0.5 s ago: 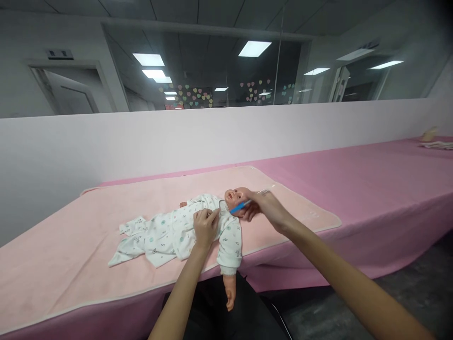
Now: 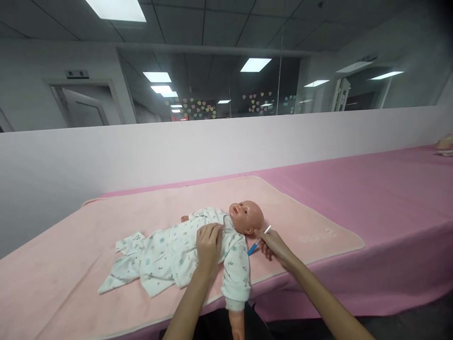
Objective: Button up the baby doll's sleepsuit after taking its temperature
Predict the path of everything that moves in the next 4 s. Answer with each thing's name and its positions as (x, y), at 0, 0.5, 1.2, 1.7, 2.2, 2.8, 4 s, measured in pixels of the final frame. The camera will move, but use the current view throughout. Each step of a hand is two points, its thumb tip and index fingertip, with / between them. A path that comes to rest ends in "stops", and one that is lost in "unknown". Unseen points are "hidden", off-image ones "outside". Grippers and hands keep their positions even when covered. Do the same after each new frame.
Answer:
left hand: (221, 231)/(224, 227) (219, 229)/(222, 224) (219, 229)/(221, 228) (219, 229)/(221, 227) (219, 231)/(222, 228) (219, 232)/(222, 225) (207, 237)/(211, 234)

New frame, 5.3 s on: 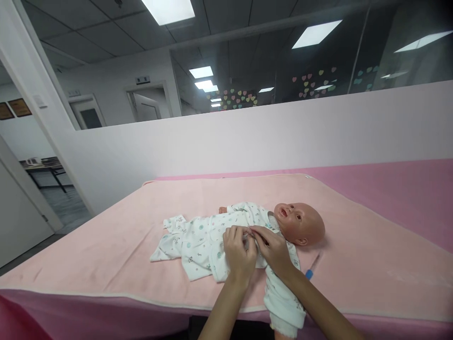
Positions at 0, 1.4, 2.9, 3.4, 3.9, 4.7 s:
glass thermometer with blue cap: (314, 265) (314, 265) (316, 266) (280, 210) hidden hidden
left hand: (247, 236)/(252, 236) (236, 239)/(236, 235) (238, 198)/(242, 203) (233, 198)/(236, 193) (243, 208)/(244, 191) (233, 229)/(241, 217)
right hand: (256, 234)/(249, 230) (261, 230)/(255, 228) (329, 258)/(319, 260) (301, 210)/(294, 209) (254, 207)/(250, 201) (279, 218)/(270, 221)

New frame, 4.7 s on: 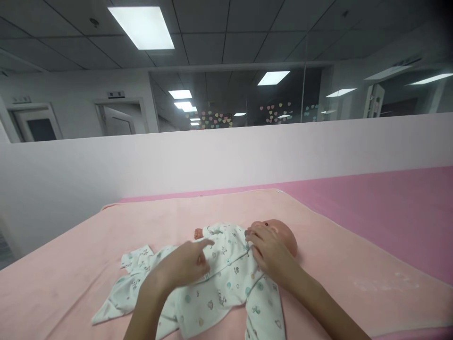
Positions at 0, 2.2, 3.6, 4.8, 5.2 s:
left hand: (208, 261)/(217, 245) (218, 228)/(212, 241) (219, 225)/(217, 223) (216, 219)/(221, 221) (239, 236)/(244, 240)

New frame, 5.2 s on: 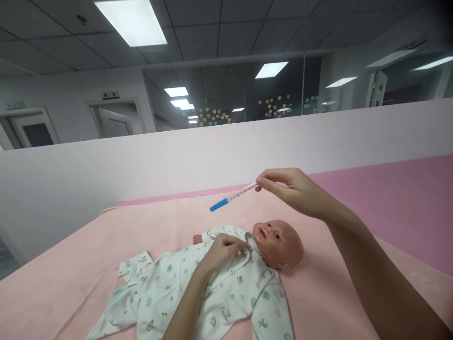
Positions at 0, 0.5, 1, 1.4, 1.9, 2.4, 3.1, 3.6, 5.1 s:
glass thermometer with blue cap: (236, 195) (233, 189) (237, 196) (305, 279) (326, 302) stops
white patterned baby sleepsuit: (200, 286) (196, 284) (196, 287) (196, 287) (196, 287) (199, 284) (201, 285) (194, 300) (199, 291)
left hand: (241, 241)/(246, 245) (249, 254)/(252, 255) (249, 254)/(251, 253) (248, 252)/(250, 249) (248, 256)/(246, 249) (244, 252)/(240, 247) (243, 247)/(246, 246) (247, 255)/(249, 251) (244, 251)/(249, 247)
right hand: (257, 182)/(256, 195) (261, 180)/(253, 183) (271, 193)/(260, 187) (339, 286)/(325, 273) (316, 285)/(305, 274) (249, 254)/(243, 252) (250, 254)/(245, 255) (248, 262)/(246, 261) (248, 250)/(245, 249)

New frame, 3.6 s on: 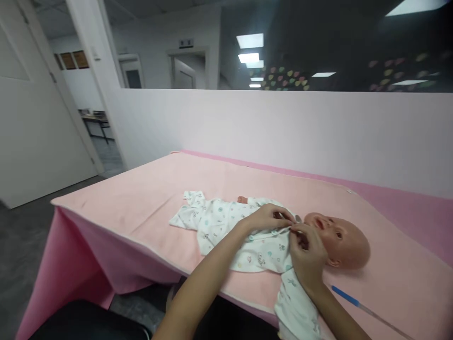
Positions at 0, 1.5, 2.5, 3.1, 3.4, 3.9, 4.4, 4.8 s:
white patterned baby sleepsuit: (236, 233) (243, 230) stops
left hand: (295, 226)/(296, 224) (294, 221)/(297, 221) (295, 219)/(291, 213) (262, 224)/(265, 221) (263, 222)/(267, 222) (263, 221)/(267, 220) (268, 225)/(271, 224) (269, 228)/(270, 223)
right hand: (294, 231)/(291, 230) (298, 223)/(294, 221) (293, 224)/(289, 217) (275, 225)/(268, 223) (276, 229)/(270, 225) (275, 232)/(270, 229) (279, 229)/(271, 225) (280, 226)/(272, 223)

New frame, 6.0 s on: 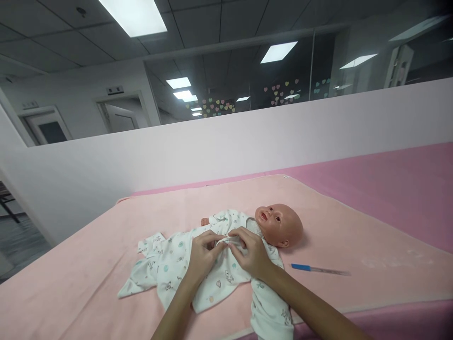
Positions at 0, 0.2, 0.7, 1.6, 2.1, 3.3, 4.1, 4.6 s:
left hand: (226, 242)/(228, 239) (226, 243)/(228, 241) (227, 243)/(228, 247) (226, 239)/(229, 245) (229, 248)/(230, 246) (216, 261)/(217, 256) (215, 262)/(215, 262) (211, 260)/(216, 255)
right hand: (233, 242)/(228, 240) (232, 244)/(226, 240) (233, 245)/(226, 242) (236, 240)/(230, 241) (238, 240)/(231, 240) (225, 253)/(219, 251) stops

